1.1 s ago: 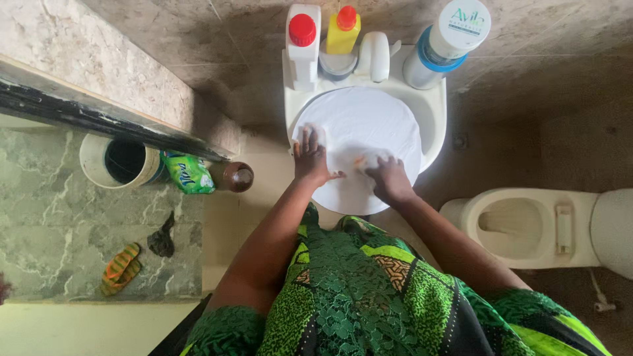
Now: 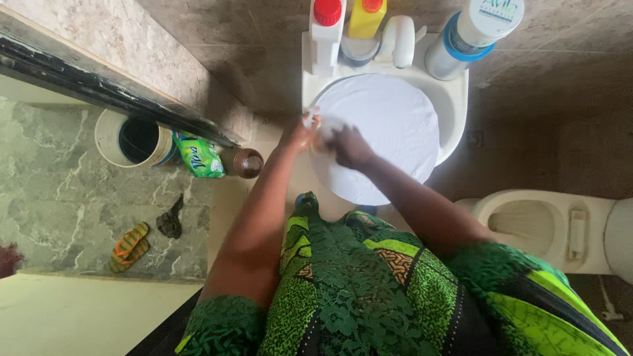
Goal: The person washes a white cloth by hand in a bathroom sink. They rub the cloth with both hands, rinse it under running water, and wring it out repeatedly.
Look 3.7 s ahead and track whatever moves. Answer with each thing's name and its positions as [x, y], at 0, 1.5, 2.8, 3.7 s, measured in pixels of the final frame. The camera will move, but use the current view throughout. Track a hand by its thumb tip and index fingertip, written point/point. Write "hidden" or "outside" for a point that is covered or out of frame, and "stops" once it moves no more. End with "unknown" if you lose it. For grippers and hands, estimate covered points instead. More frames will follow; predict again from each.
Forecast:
small soapy orange sponge: [324, 139] [393, 124] [328, 163] [368, 146]
left hand: [320, 117]/[312, 114] [345, 146]/[345, 118] [341, 126]/[336, 117] [350, 151]/[351, 118]
right hand: [341, 152]/[329, 149] [395, 132]/[389, 123] [337, 175]/[324, 174] [374, 173]/[368, 149]

